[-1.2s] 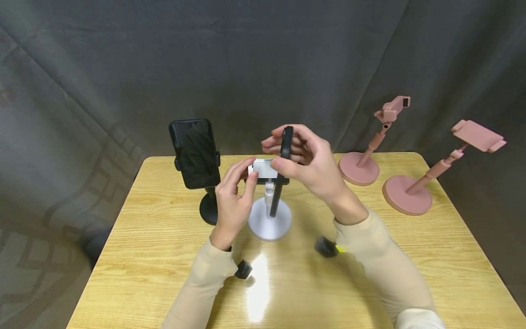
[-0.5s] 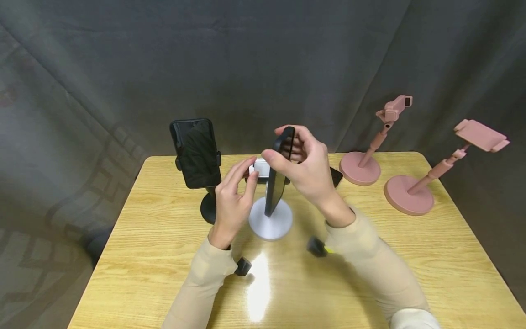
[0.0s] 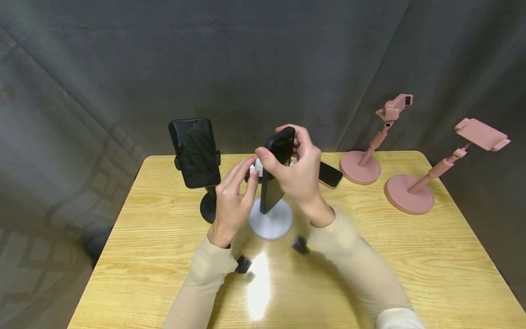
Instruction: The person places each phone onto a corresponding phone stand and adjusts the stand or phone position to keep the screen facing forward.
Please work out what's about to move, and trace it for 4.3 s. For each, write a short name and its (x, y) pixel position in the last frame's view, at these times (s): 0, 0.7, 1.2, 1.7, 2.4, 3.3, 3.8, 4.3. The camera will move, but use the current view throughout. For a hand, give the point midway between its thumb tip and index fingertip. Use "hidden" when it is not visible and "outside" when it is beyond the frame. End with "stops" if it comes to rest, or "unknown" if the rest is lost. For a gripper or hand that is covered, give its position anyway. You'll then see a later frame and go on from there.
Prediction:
right hand: (273, 140) (267, 133) (269, 132) (271, 130) (273, 126) stops

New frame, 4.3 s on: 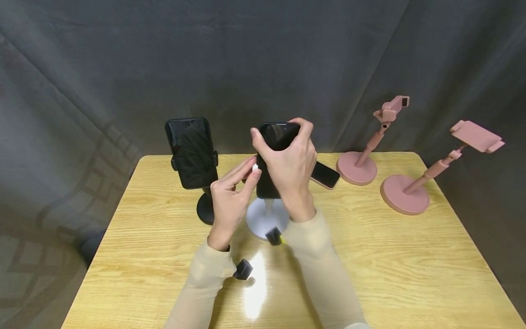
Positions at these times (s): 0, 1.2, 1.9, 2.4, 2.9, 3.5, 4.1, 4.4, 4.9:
black smartphone: (277, 161) (274, 161) (274, 161) (274, 161) (274, 161) (273, 160) (267, 151) (265, 147) (261, 143)
white phone stand: (268, 204) (268, 204) (268, 204) (268, 204) (270, 203) (270, 203) (265, 192) (263, 189) (260, 185)
left hand: (258, 166) (258, 192) (266, 224) (266, 234) (265, 237) (265, 237) (260, 224) (258, 220) (256, 216)
right hand: (274, 126) (283, 160) (287, 190) (288, 214) (287, 228) (285, 230) (280, 220) (277, 217) (274, 213)

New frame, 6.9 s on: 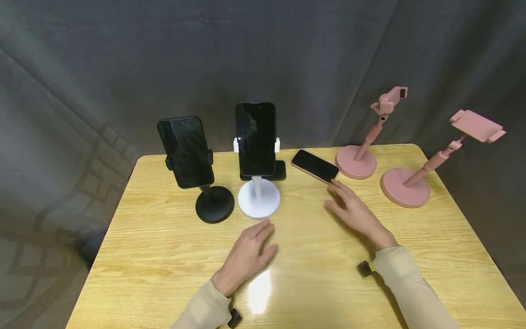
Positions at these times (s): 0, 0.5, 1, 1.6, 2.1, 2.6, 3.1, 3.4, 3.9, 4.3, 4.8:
pink phone stand: (373, 133) (373, 133) (376, 137) (378, 154) (372, 168) (363, 177) (351, 184) (340, 188) (329, 190) stops
left hand: (278, 238) (289, 244) (294, 248) (298, 249) (301, 249) unknown
right hand: (332, 194) (353, 182) (353, 187) (347, 199) (335, 211) (326, 219) (314, 228) (305, 230) (296, 230) (295, 231) (336, 226)

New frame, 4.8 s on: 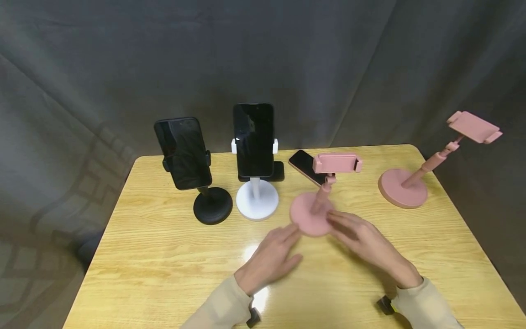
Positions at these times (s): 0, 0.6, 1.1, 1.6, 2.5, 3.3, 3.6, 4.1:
pink phone stand: (325, 190) (322, 189) (317, 182) (312, 176) (309, 170) stops
left hand: (305, 244) (305, 238) (301, 233) (296, 225) unknown
right hand: (334, 227) (327, 226) (322, 220) (317, 214) (314, 207) (312, 209) (303, 211) (286, 198)

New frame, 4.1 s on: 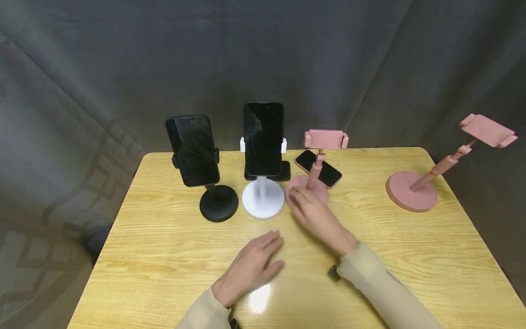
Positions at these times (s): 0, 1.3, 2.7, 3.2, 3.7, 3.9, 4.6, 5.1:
black smartphone: (273, 177) (255, 178) hidden (272, 178) (277, 184) (279, 189) (289, 204) (286, 216)
right hand: (292, 198) (275, 161) unknown

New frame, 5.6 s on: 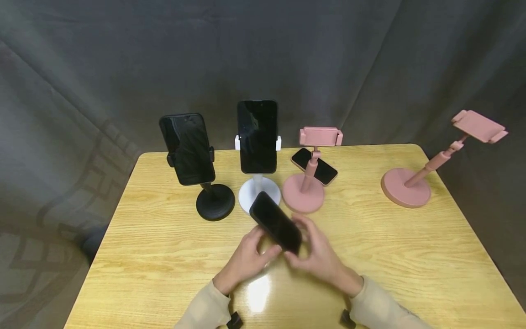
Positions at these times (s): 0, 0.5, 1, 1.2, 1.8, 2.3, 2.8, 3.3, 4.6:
black smartphone: (276, 223) (274, 229) (273, 229) (273, 228) (271, 228) (280, 231) (285, 236) (288, 235) (295, 235)
left hand: (283, 237) (283, 238) (284, 234) (284, 234) (280, 232) (286, 241) (291, 246) (292, 245) (299, 248)
right hand: (292, 238) (289, 244) (287, 245) (287, 244) (292, 227) (287, 223) (288, 225) (287, 226) (292, 227)

